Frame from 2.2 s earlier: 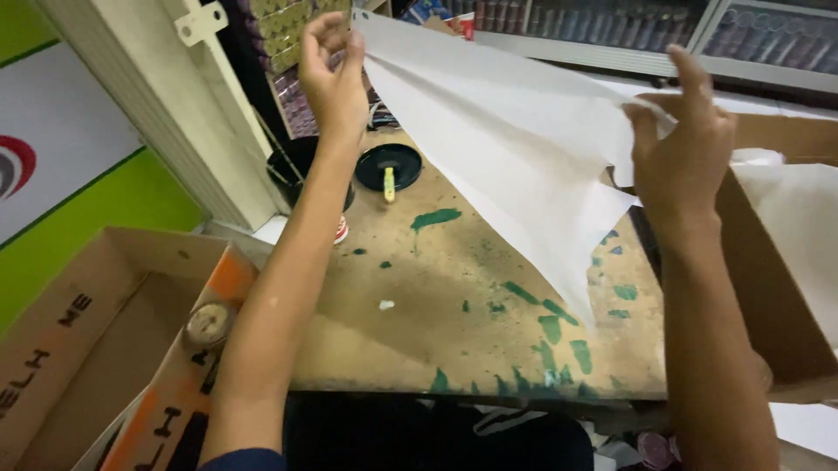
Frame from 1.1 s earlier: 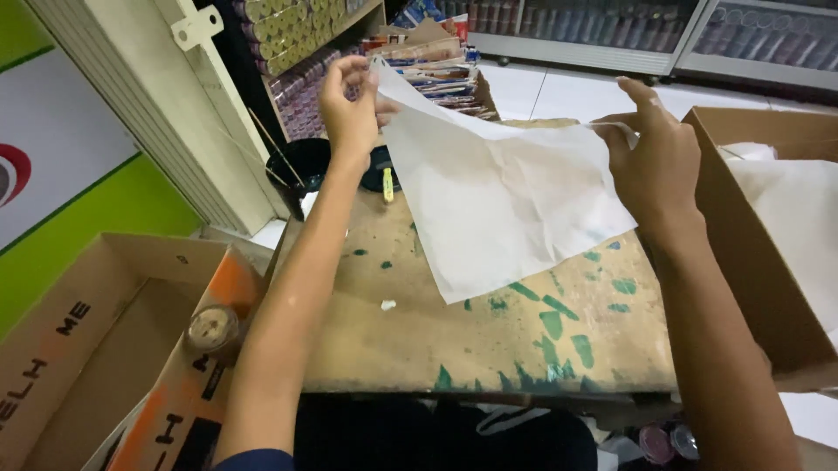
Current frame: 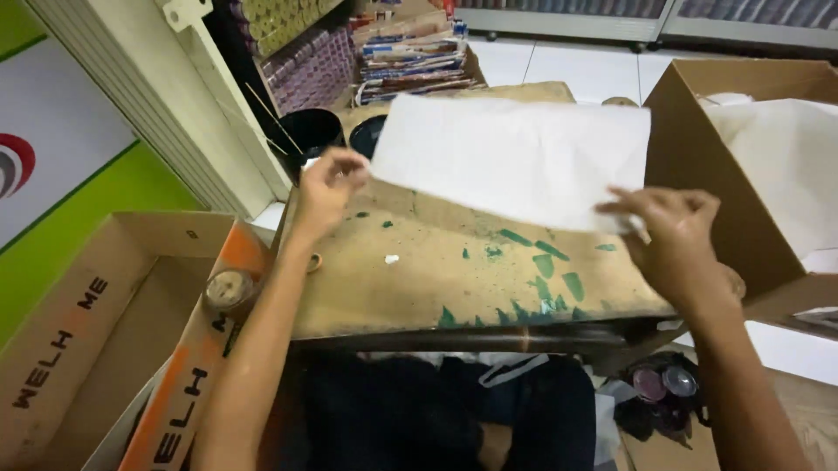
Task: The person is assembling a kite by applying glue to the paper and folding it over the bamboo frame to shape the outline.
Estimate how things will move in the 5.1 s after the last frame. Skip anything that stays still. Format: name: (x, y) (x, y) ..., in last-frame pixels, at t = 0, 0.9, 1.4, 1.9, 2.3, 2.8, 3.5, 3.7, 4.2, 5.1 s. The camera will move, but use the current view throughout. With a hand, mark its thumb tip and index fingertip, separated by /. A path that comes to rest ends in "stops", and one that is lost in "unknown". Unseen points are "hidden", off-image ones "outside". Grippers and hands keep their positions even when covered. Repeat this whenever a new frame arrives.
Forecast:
white paper sheet: (513, 157) (512, 199) (512, 203) (513, 205) (518, 206) (512, 214) stops
left hand: (367, 177)/(363, 164) (432, 215)/(422, 194) (494, 242)/(477, 203) (490, 241)/(471, 202) (488, 232)/(469, 193) (688, 231)/(677, 176) outside outside (818, 204)/(820, 176) (720, 90)/(738, 54)
right hand: (618, 225)/(604, 209) (547, 273)/(535, 233) (525, 259)/(522, 210) (523, 259)/(523, 213) (541, 248)/(542, 204) (809, 236)/outside outside outside outside outside

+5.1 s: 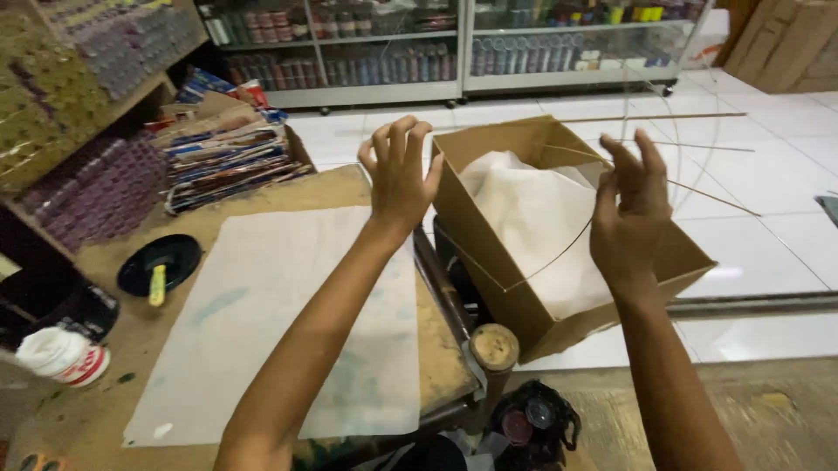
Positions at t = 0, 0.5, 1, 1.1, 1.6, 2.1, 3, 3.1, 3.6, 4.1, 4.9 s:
white paper sheet: (295, 314) (295, 314) (295, 314) (295, 314) (295, 314) (295, 314) (295, 314) (295, 314) (295, 314) (311, 309) (312, 313)
bamboo kite frame: (589, 131) (326, 202) (255, 277) (263, 282) (238, 261) (175, 183) (283, 276) (283, 279) (299, 277) (348, 289) (336, 307)
left hand: (438, 155)/(430, 127) (254, 250)/(256, 230) (232, 344)/(237, 321) (243, 343)/(246, 321) (204, 303)/(199, 305) (168, 247)/(197, 244) (280, 288)/(303, 286) (282, 292)/(304, 290) (244, 345)/(269, 327) (257, 351)/(242, 319) (269, 330)/(257, 294)
right hand: (605, 175)/(643, 129) (417, 173)/(411, 116) (320, 208)/(296, 152) (324, 214)/(296, 161) (308, 205)/(289, 154) (264, 198)/(254, 152) (273, 244)/(264, 174) (275, 249)/(269, 184) (292, 262)/(286, 194) (318, 253)/(297, 202) (316, 278)/(286, 236)

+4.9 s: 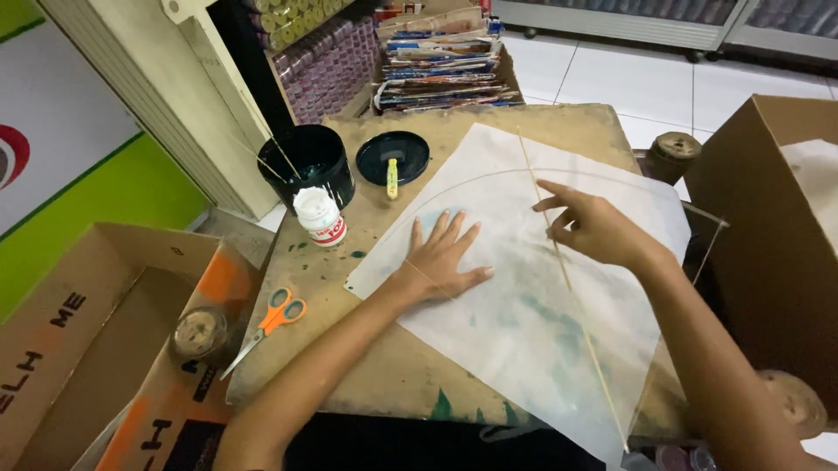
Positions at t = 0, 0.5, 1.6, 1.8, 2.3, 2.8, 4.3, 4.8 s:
white paper sheet: (526, 268) (523, 257) (520, 268) (519, 270) (517, 272) (510, 276) (523, 270) (523, 270)
bamboo kite frame: (566, 275) (549, 263) (555, 272) (552, 271) (550, 276) (539, 269) (530, 275) (531, 277)
left hand: (489, 270)/(474, 228) (436, 272)/(432, 227) (468, 264)/(452, 225) (464, 272)/(448, 231) (459, 264)/(449, 224) (381, 219)/(391, 213) (409, 222)/(407, 227) (429, 234)/(434, 230)
right hand: (559, 237)/(540, 179) (543, 235)/(518, 194) (547, 243)/(528, 197) (545, 243)/(523, 198) (541, 246)/(523, 205) (534, 243)/(520, 208) (512, 251)/(504, 220) (530, 243)/(512, 210)

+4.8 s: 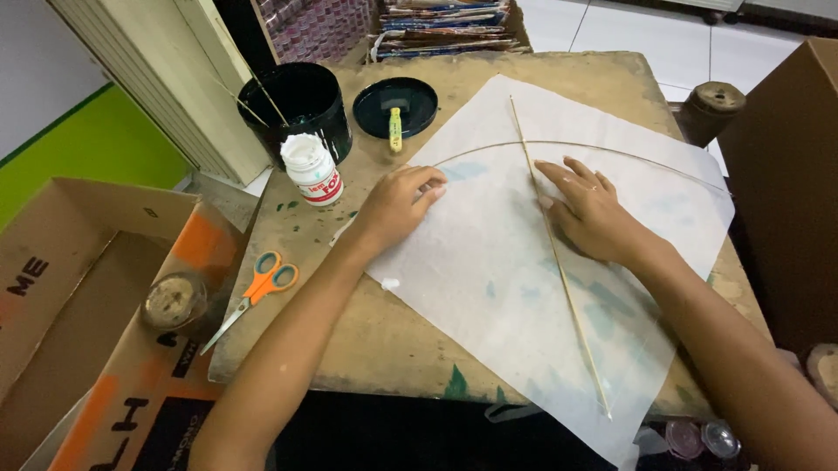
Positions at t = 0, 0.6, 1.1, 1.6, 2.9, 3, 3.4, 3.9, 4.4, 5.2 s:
bamboo kite frame: (553, 242) (551, 240) (552, 239) (536, 226) stops
white glue jar with red label: (312, 170) (312, 170) (312, 170) (312, 170) (304, 161) (303, 158) (407, 159) (446, 197) (445, 217) (447, 224)
left hand: (440, 189)/(445, 185) (444, 200)/(435, 197) (445, 195)/(437, 186) (436, 156)/(427, 168) (316, 180)/(289, 142) (312, 179)/(286, 137) (410, 190)/(389, 134) (444, 223)/(442, 170) (435, 235)/(446, 192) (437, 237)/(457, 198)
right hand: (553, 204)/(535, 165) (554, 204)/(535, 166) (554, 203)/(537, 165) (536, 181)/(532, 138) (347, 168)/(320, 128) (361, 170)/(341, 129) (475, 181)/(464, 136) (489, 233)/(472, 204) (480, 254)/(459, 223) (482, 256)/(467, 242)

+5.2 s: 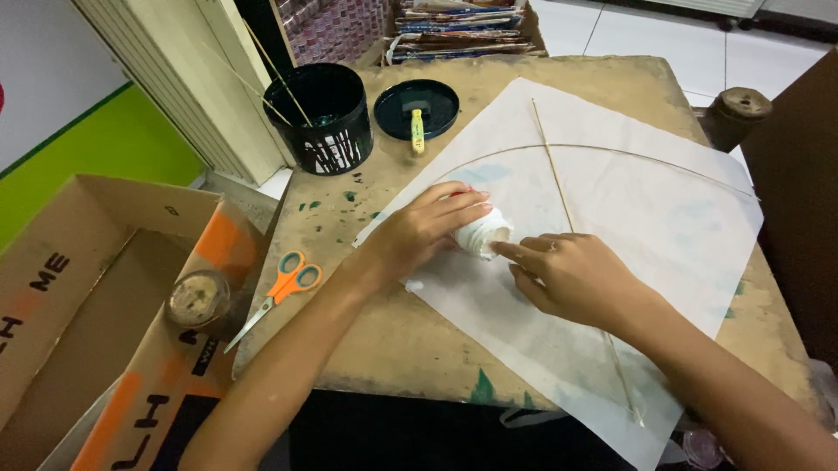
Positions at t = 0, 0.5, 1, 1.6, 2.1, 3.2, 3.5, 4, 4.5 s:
white glue jar with red label: (482, 230) (484, 234) (483, 229) (448, 208) (382, 238) stops
left hand: (471, 244)/(495, 203) (471, 246)/(495, 209) (468, 245)/(494, 201) (458, 244)/(445, 178) (402, 270)/(375, 206) (509, 201)/(516, 180) (510, 210)/(516, 190) (526, 244)/(536, 217) (530, 249)/(533, 218)
right hand: (519, 264)/(502, 249) (525, 273)/(501, 251) (527, 264)/(501, 241) (535, 244)/(506, 195) (504, 265)/(465, 217) (574, 241)/(571, 178) (579, 244)/(576, 177) (577, 243)/(578, 175) (587, 245)/(585, 178)

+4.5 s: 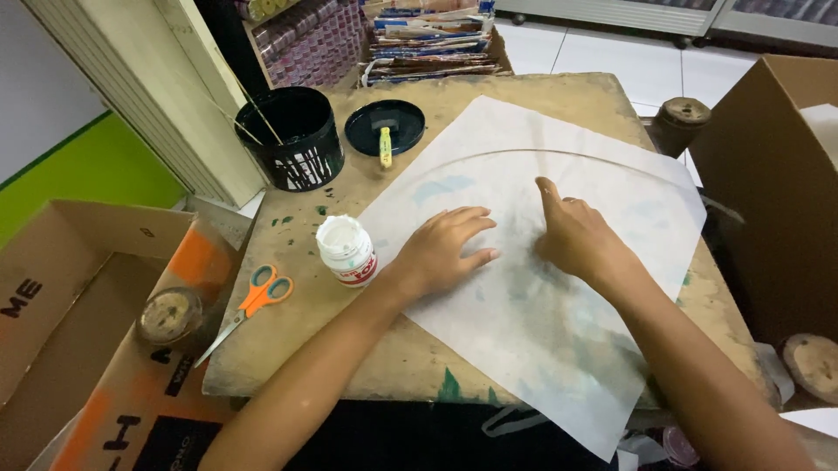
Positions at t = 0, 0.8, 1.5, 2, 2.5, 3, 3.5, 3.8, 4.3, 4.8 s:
bamboo kite frame: (542, 249) (557, 230) (569, 225) (572, 214) (549, 167) (521, 142) (531, 151) (527, 154) (526, 142) (510, 143)
left hand: (493, 252)/(495, 223) (478, 247)/(484, 230) (468, 255)/(442, 263) (462, 279)/(435, 289) (449, 214)/(439, 232) (469, 204)/(471, 227) (505, 243)/(497, 264) (508, 250)/(499, 271) (495, 234)/(498, 251) (494, 237)/(495, 252)
right hand: (549, 246)/(542, 183) (544, 257)/(510, 204) (554, 233)/(522, 170) (554, 223)/(534, 158) (549, 182)/(558, 114) (525, 194)/(520, 152) (513, 206)/(522, 158) (511, 207)/(532, 155) (527, 192)/(523, 156) (542, 223)/(491, 208)

